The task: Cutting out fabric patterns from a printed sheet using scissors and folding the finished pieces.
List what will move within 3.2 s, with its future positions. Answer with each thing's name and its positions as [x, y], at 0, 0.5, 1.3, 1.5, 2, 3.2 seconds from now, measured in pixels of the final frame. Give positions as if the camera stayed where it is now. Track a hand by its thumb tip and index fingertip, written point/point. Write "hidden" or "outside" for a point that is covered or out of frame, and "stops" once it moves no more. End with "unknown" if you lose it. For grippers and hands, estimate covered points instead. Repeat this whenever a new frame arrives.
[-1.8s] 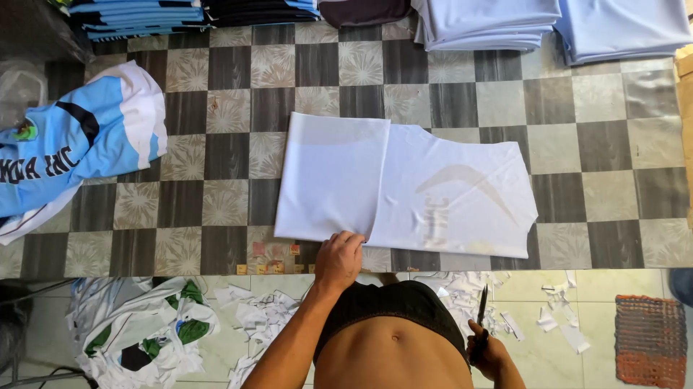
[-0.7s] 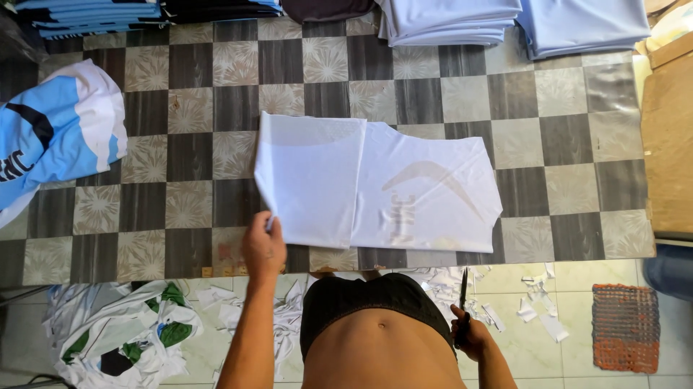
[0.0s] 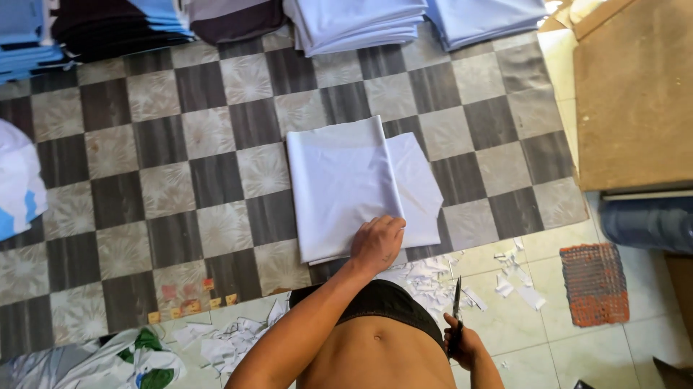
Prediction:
white cut fabric piece: [357, 189] [383, 190] [379, 192] [373, 192] [377, 196] outside
black scissors: [455, 316] [455, 322] [521, 187] stops
left hand: [399, 231]/[401, 228] [446, 235]/[448, 227] [337, 255]/[330, 259] [336, 253]/[327, 259] [350, 255]/[345, 256] outside
right hand: [442, 312]/[453, 330] [442, 317]/[447, 336] [493, 215]/[520, 216] [490, 214]/[517, 204] [433, 236]/[437, 241] outside

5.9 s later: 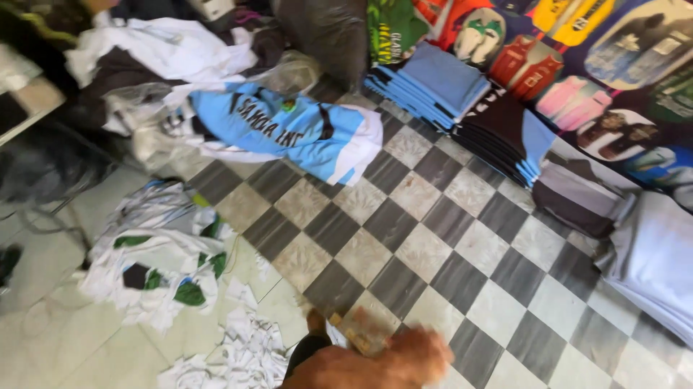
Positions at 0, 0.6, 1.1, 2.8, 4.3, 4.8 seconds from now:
blue printed jersey sheet: [276, 124] [277, 123] [271, 116] [291, 38] [527, 234] [504, 244]
left hand: [438, 359]/[431, 359] [337, 180]/[327, 180] [322, 146]/[323, 154] [440, 110]/[430, 121] [407, 6]/outside unknown
right hand: [275, 372]/[303, 385] [403, 314]/[406, 324] [366, 294]/[373, 298] [395, 274]/[416, 258] outside unknown

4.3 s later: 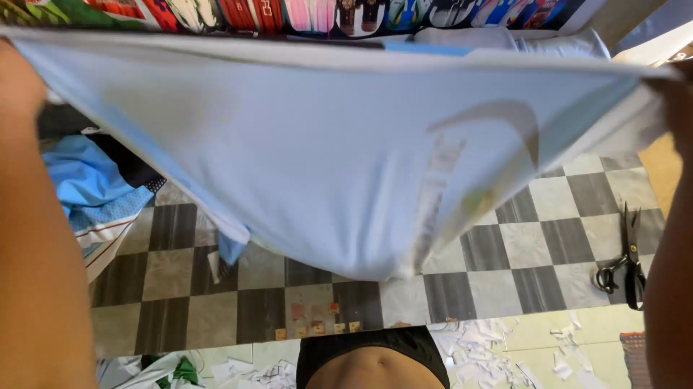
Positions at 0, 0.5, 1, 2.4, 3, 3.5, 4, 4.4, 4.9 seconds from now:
blue printed jersey sheet: [336, 151] [331, 172] [326, 191] [335, 263] [333, 267] [329, 263] [332, 261] [332, 260] [332, 249]

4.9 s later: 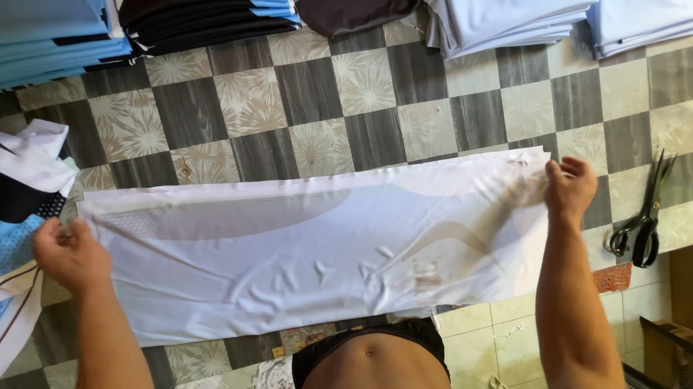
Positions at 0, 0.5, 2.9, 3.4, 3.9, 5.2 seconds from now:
blue printed jersey sheet: [319, 251] [348, 231] [375, 239] [374, 233] [377, 225] [372, 224]
left hand: [78, 226]/[63, 219] [199, 261]/[160, 245] [162, 233]/[161, 233] [127, 200]/[124, 198] [140, 207]/[130, 202] [197, 265]/[158, 244]
right hand: [549, 165]/[557, 163] [506, 192]/[526, 180] unknown

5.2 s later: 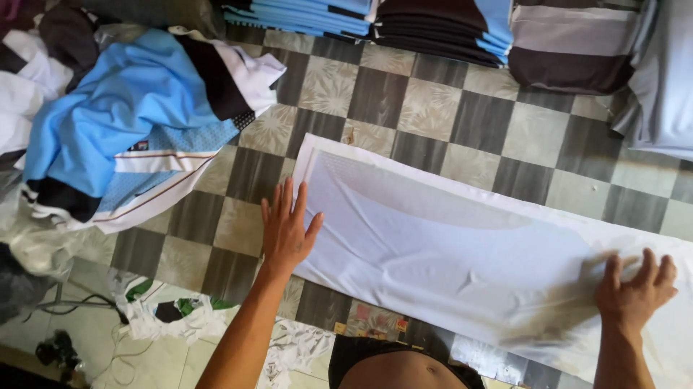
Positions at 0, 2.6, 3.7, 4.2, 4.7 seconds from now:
left hand: [320, 216]/[303, 185] [273, 269]/[269, 244] [273, 275]/[267, 246] [264, 267]/[261, 247] [273, 269]/[267, 248]

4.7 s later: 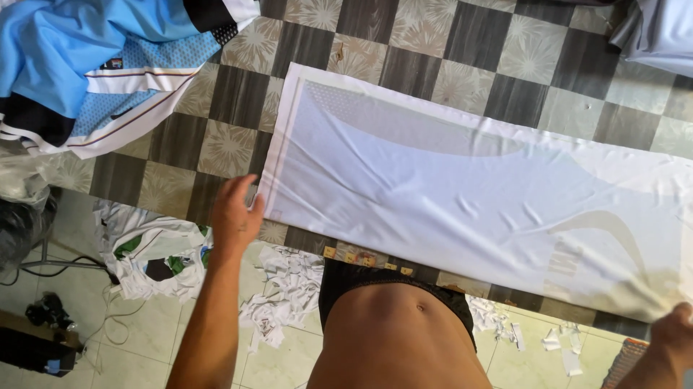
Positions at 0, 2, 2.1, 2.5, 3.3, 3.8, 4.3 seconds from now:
black scissors: hidden outside outside outside [633, 371] [635, 358] [635, 359]
blue printed jersey sheet: [476, 192] [414, 173] stops
right hand: [672, 313]/[679, 309] [659, 323]/outside [675, 327]/outside [684, 340]/outside [599, 385]/[586, 388] [602, 368]/[594, 376] [601, 368]/[599, 380]

